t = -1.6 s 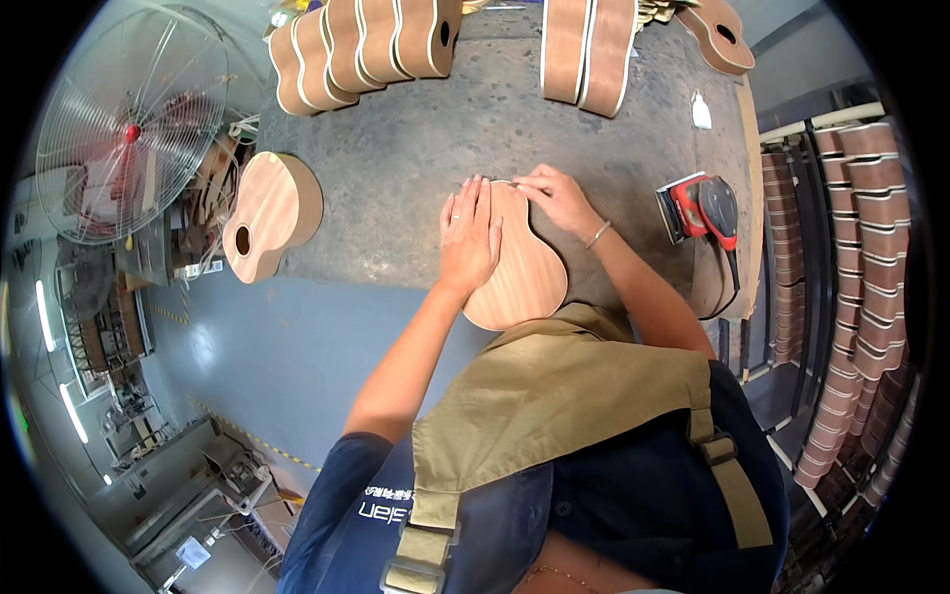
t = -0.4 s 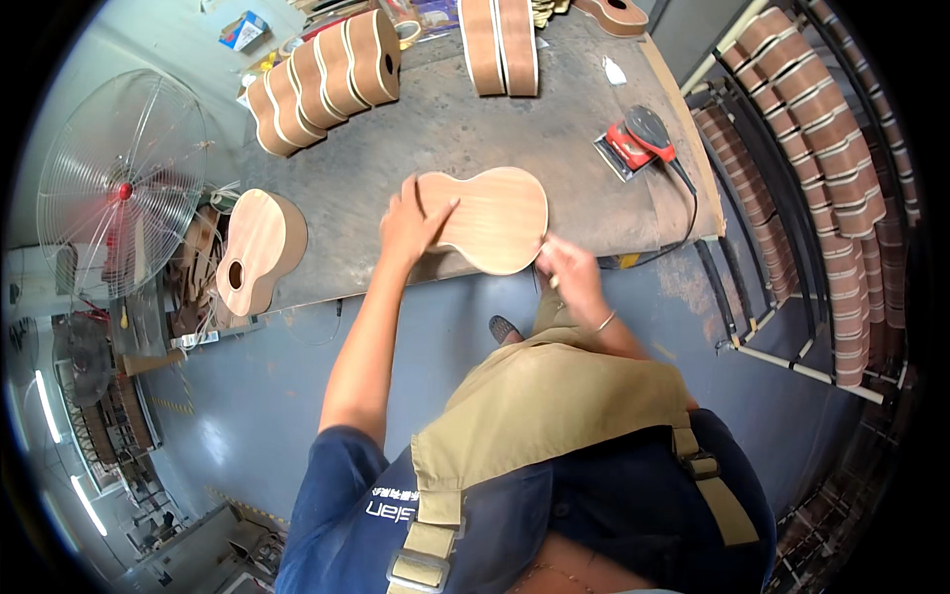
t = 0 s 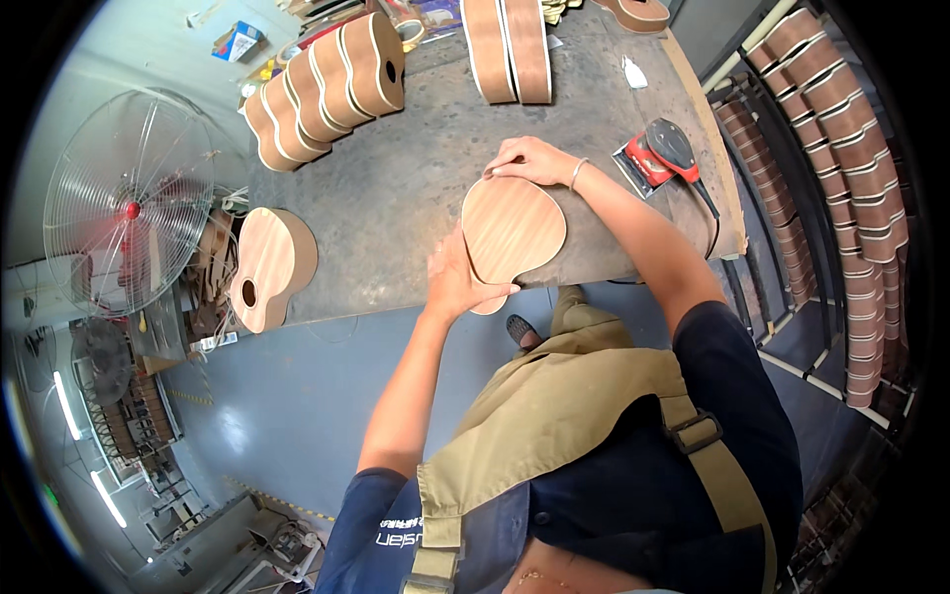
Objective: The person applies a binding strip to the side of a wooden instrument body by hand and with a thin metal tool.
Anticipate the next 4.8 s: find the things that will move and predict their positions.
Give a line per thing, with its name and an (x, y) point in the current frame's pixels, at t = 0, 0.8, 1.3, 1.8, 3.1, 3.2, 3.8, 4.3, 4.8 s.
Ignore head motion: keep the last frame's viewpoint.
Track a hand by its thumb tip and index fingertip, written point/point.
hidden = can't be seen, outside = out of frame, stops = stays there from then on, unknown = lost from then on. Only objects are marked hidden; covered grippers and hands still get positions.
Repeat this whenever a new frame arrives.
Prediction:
wooden ukulele body with white binding: (509, 238) (504, 222) (509, 219) (506, 220) (501, 264) (501, 265) (502, 262) stops
thin metal scraper blade: (505, 163) (553, 186) (540, 240) (537, 298) (480, 186) (476, 187) (540, 236) (559, 257) (500, 187)
left hand: (511, 293)/(462, 225) (513, 269)/(475, 228) (513, 266)/(480, 238) (515, 270)/(461, 229) (487, 230)/(460, 201) (487, 230)/(460, 201) (485, 224)/(457, 198) (468, 246)/(437, 219) (479, 259)/(465, 218)
right hand: (499, 172)/(491, 172) (553, 192)/(549, 184) (541, 245)/(532, 237) (540, 302)/(530, 299) (485, 184)/(475, 182) (483, 186)/(473, 185) (543, 244)/(533, 241) (558, 262)/(550, 257) (498, 197)/(490, 200)

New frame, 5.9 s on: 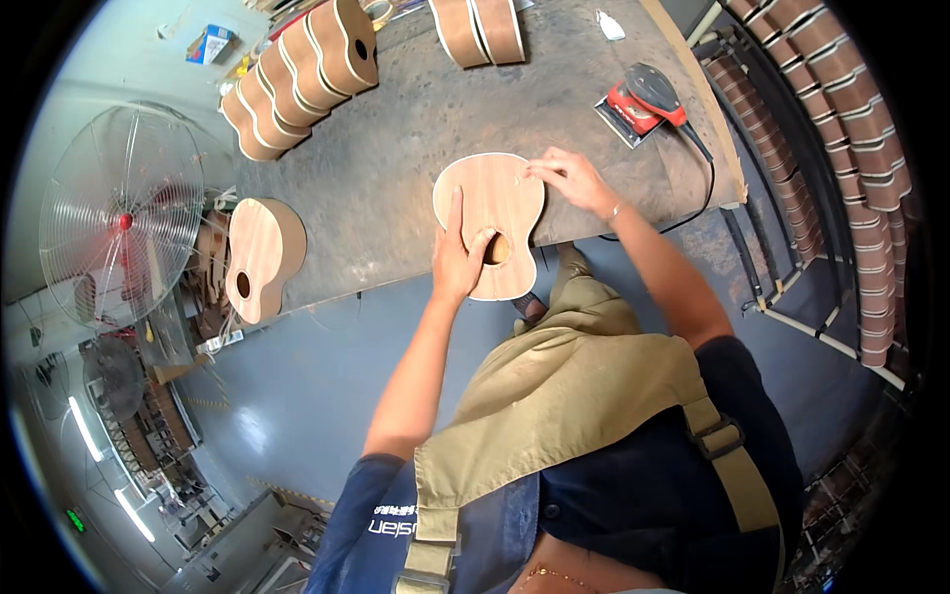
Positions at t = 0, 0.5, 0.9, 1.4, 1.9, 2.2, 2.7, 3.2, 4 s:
wooden ukulele body with white binding: (490, 220) (490, 218) (489, 212) (460, 163) (395, 24) (417, 21) (429, 28) stops
wooden ukulele body with white binding: (346, 46) (346, 46) (346, 46) (346, 46) (346, 46) (346, 46) (363, 26) (363, 25) (478, 235)
thin metal scraper blade: (534, 168) (521, 244) (548, 297) (607, 235) (606, 197) (596, 185) (603, 184) (589, 221) (460, 169)
left hand: (487, 233)/(454, 191) (491, 227)/(453, 185) (479, 232)/(429, 212) (448, 216)/(447, 212) (416, 49)/(386, 65) (435, 49)/(411, 54) (388, 61)/(358, 42) (382, 63)/(353, 49) (523, 298)/(448, 243)
right hand: (532, 174)/(523, 171) (527, 252)/(517, 243) (554, 304)/(543, 303) (597, 234)/(592, 233) (597, 195)/(593, 193) (589, 184)/(587, 183) (593, 183)/(592, 184) (587, 224)/(587, 222) (471, 178)/(464, 173)

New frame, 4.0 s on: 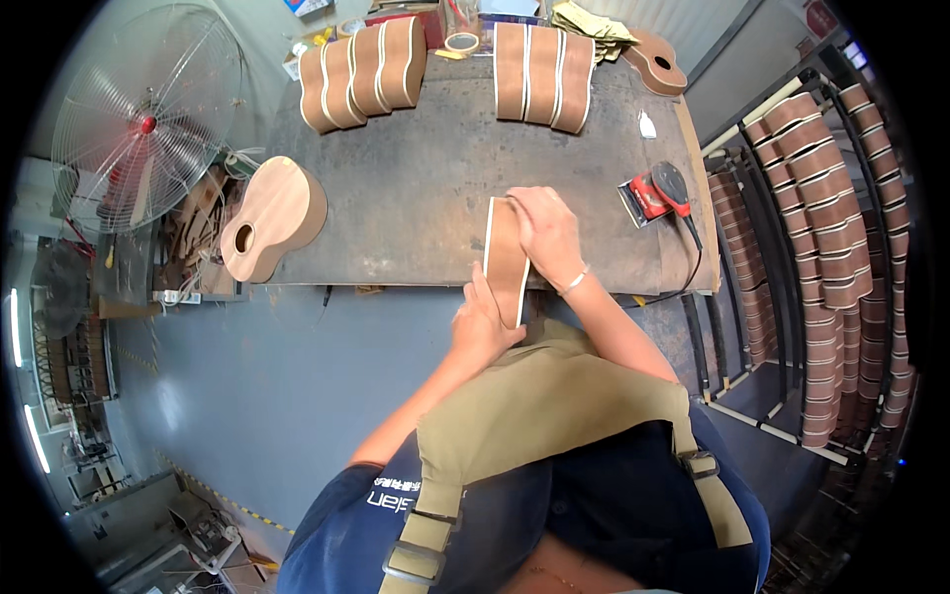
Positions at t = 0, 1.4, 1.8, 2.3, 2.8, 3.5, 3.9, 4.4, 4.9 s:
thin metal scraper blade: (514, 200) (492, 221) (495, 242) (496, 232) (502, 254) (497, 251) (493, 281) (503, 266) (511, 220)
left hand: (522, 331)/(470, 264) (476, 224)/(479, 220) (469, 243)/(472, 239) (475, 234)/(476, 234) (469, 260)/(475, 258) (469, 264)/(474, 259) (473, 286)/(481, 280) (483, 275)/(487, 269) (493, 224)/(498, 223)
right hand: (519, 211)/(516, 205) (508, 222)/(508, 221) (515, 237)/(517, 235) (515, 231)/(514, 227) (525, 260)/(509, 256) (522, 261)/(506, 249) (528, 290)/(509, 280) (534, 267)/(522, 258) (524, 222)/(515, 219)

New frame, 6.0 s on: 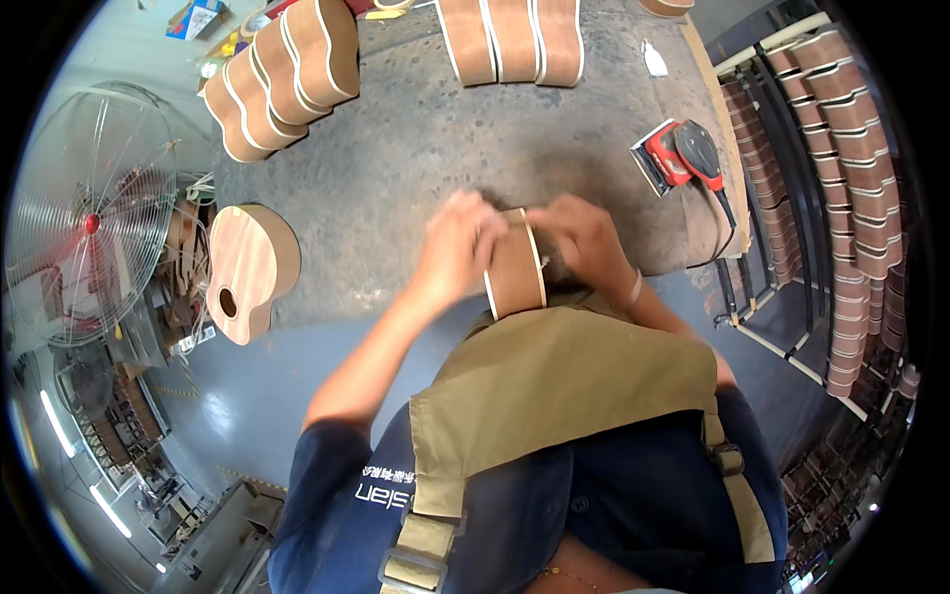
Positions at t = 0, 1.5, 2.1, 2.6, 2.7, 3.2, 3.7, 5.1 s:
wooden ukulele body with white binding: (514, 266) (518, 303) (520, 315) (535, 304) (535, 296) stops
thin metal scraper blade: (515, 220) (557, 288) (506, 245) (528, 239) (538, 212) (505, 231) (507, 243) (529, 243)
left hand: (491, 235)/(499, 231) (511, 284)/(533, 267) (547, 362)/(497, 341) (540, 341)/(514, 339) (535, 331)/(512, 330) (489, 240)/(492, 236) (486, 254)/(487, 250) (506, 250)/(509, 249)
right hand: (547, 234)/(529, 221) (580, 296)/(569, 287) (532, 257)/(525, 245) (556, 248)/(549, 239) (560, 223)/(556, 215) (522, 232)/(521, 229) (526, 247)/(522, 241) (558, 251)/(536, 241)

